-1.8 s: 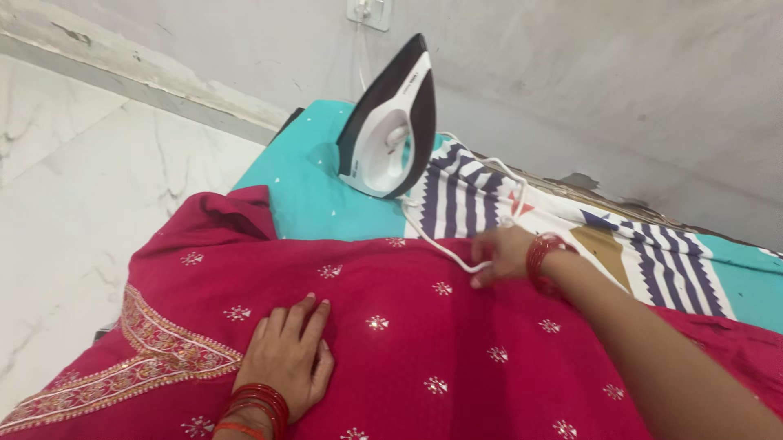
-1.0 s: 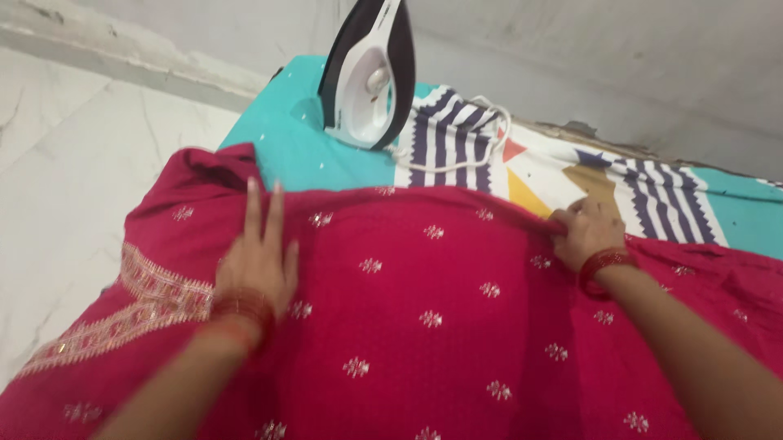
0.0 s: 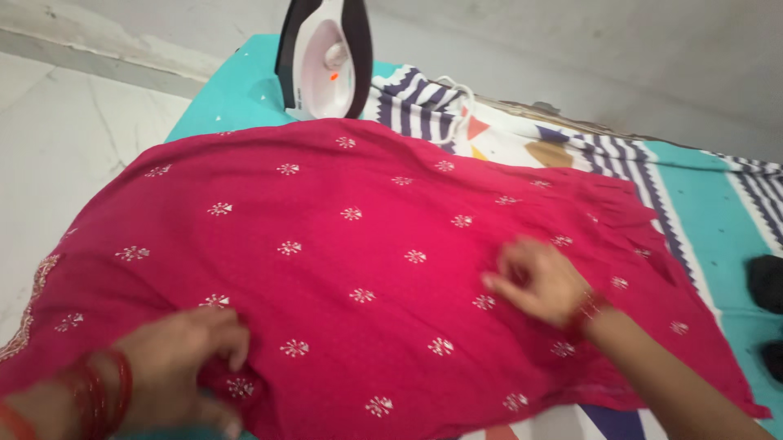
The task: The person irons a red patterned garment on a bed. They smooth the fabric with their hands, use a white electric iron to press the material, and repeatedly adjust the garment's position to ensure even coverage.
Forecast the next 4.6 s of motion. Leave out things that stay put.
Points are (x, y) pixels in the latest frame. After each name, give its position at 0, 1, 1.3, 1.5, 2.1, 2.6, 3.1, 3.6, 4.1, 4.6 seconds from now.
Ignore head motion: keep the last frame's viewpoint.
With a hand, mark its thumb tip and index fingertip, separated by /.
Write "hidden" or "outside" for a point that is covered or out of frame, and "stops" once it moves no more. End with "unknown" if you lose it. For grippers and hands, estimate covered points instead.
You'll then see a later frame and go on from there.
red patterned garment: (361, 275) (359, 264) (387, 289) (381, 281) (382, 279) (382, 284) (405, 303) (411, 304) (394, 295) (390, 287)
left hand: (233, 402)/(224, 353) (243, 413)/(274, 363) (388, 403)/(377, 380) (369, 365)/(361, 361) (395, 407)/(390, 376) (370, 353)/(370, 347) (403, 386)/(396, 371) (412, 382)/(403, 367) (392, 414)/(375, 385) (366, 423)/(363, 408)
right hand: (489, 282)/(513, 279) (749, 431)/(741, 404) (780, 398)/(776, 387) (751, 389)/(746, 375) (707, 391)/(694, 378) (672, 405)/(664, 376) (648, 390)/(656, 377) (485, 365)/(489, 352) (546, 381)/(536, 365) (729, 410)/(717, 389)

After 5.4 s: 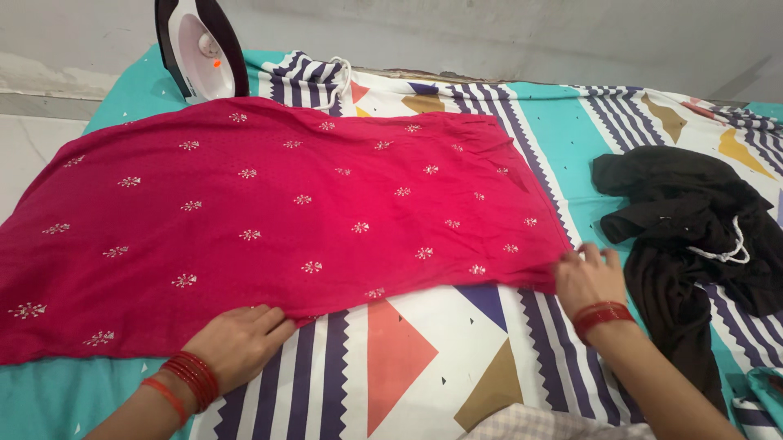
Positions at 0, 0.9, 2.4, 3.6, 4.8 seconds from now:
red patterned garment: (269, 218) (274, 220) (283, 223) (313, 215) (313, 215)
left hand: (268, 340)/(287, 324) (339, 327)/(351, 301) (385, 329)/(380, 333) (353, 144)/(347, 111) (331, 251)/(329, 219)
right hand: (568, 272)/(564, 272) (384, 238)/(384, 235) (381, 162)/(384, 163) (396, 137)/(400, 105) (529, 252)/(518, 226)

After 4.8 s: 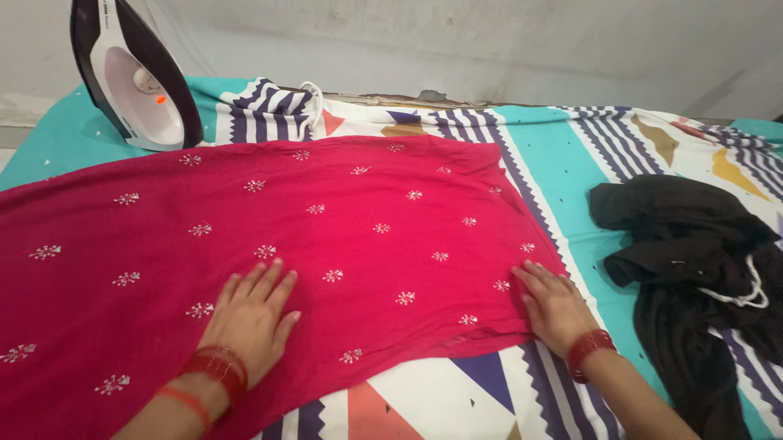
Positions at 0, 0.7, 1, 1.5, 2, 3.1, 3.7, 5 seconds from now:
white and dark purple electric iron: (137, 78) (137, 78) (137, 78) (137, 78) (137, 78) (186, 25) (375, 264) (507, 339)
red patterned garment: (269, 271) (253, 269) (252, 269) (251, 269) (249, 268) (275, 279) (275, 279) (274, 266)
left hand: (299, 313)/(298, 272) (277, 364)/(283, 356) (299, 374)/(298, 351) (282, 414)/(302, 394) (287, 418)/(295, 398) (150, 303)/(131, 258) (147, 330)/(150, 287) (279, 366)/(273, 361)
right hand: (525, 301)/(511, 271) (556, 306)/(542, 302) (527, 316)/(526, 299) (568, 338)/(564, 332) (593, 338)/(589, 332) (236, 56)/(250, 48) (415, 243)/(397, 223) (516, 325)/(501, 291)

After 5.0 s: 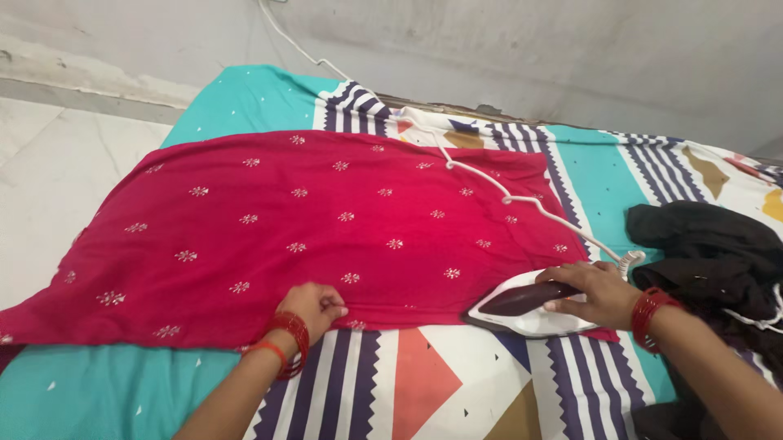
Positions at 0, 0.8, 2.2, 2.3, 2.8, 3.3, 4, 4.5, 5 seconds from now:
white and dark purple electric iron: (538, 304) (444, 307) (356, 304) (376, 297) (551, 289) (489, 296) (436, 307) (464, 306) (354, 334)
red patterned garment: (336, 238) (321, 234) (303, 237) (303, 237) (303, 237) (304, 239) (311, 241) (305, 235) (306, 233)
left hand: (346, 308)/(341, 304) (306, 350)/(314, 342) (287, 362)/(287, 349) (309, 347)/(315, 331) (370, 333)/(378, 322) (369, 363)/(377, 353) (358, 366)/(367, 347) (298, 322)/(286, 327) (229, 327)/(220, 325)
right hand: (547, 304)/(537, 277) (448, 294)/(450, 266) (364, 279)/(372, 253) (380, 274)/(390, 245) (564, 282)/(565, 249) (491, 285)/(494, 256) (438, 292)/(434, 261) (478, 296)/(476, 264) (345, 316)/(349, 278)

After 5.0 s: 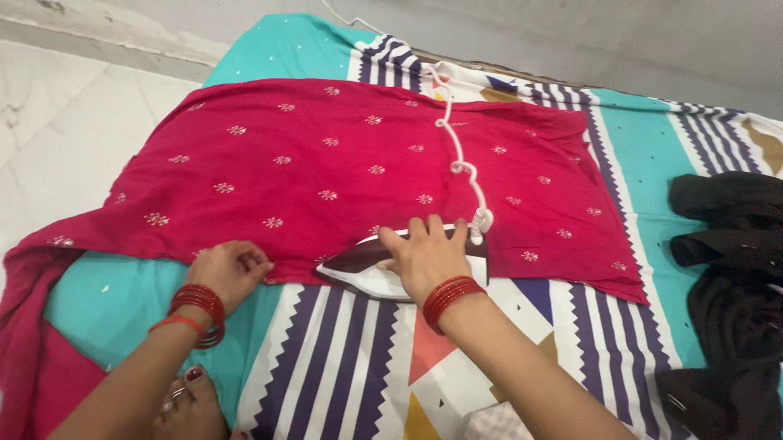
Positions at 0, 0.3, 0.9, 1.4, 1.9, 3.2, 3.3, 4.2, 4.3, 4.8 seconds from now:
white and dark purple electric iron: (398, 265) (468, 254) (557, 248) (476, 235) (596, 265) (520, 255) (491, 248) (468, 266) (454, 269) (433, 261)
left hand: (270, 265)/(261, 263) (269, 267)/(268, 260) (281, 274)/(276, 269) (389, 285)/(390, 276) (419, 272)/(412, 259) (414, 340)/(422, 308) (413, 347)/(419, 309) (319, 296)/(322, 314) (317, 300)/(320, 317) (310, 304)/(316, 316)
right hand: (380, 262)/(385, 227) (460, 255)/(470, 222) (559, 241)/(569, 216) (463, 224)/(469, 199) (611, 274)/(596, 243) (513, 252)/(511, 225) (480, 245)/(479, 219) (460, 274)/(449, 240) (444, 274)/(436, 239) (425, 260)/(422, 227)

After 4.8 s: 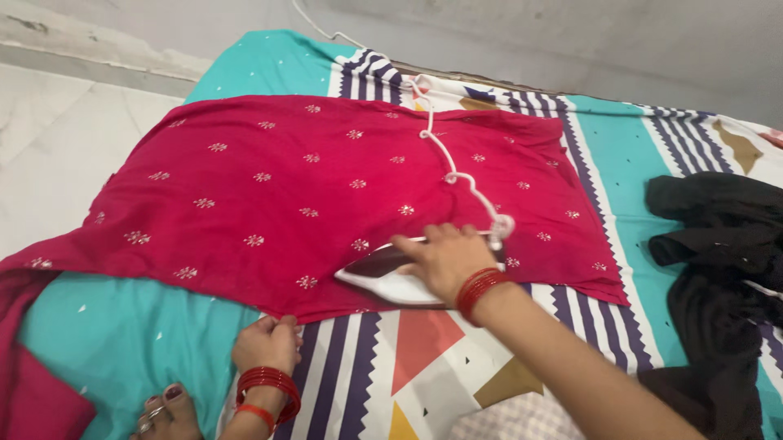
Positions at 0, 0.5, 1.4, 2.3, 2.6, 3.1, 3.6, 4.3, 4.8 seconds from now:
white and dark purple electric iron: (411, 271) (565, 269) (405, 142) (397, 136) (458, 179) (459, 147) (478, 151) (432, 121) (423, 119)
red patterned garment: (324, 208) (331, 219) (331, 219) (331, 219) (331, 219) (354, 212) (358, 219) (351, 210) (347, 212)
left hand: (290, 320)/(297, 333) (390, 329)/(390, 309) (380, 292)/(381, 269) (304, 149)/(314, 135) (353, 121)/(349, 104) (358, 117)/(365, 106) (354, 123)/(351, 123) (361, 94)/(355, 96) (330, 114)/(320, 106)
right hand: (403, 271)/(399, 238) (567, 261)/(573, 233) (392, 117)/(411, 105) (378, 114)/(404, 104) (453, 175)/(475, 161) (447, 132)/(475, 124) (466, 136)/(487, 123) (414, 111)/(434, 100) (404, 106)/(427, 97)

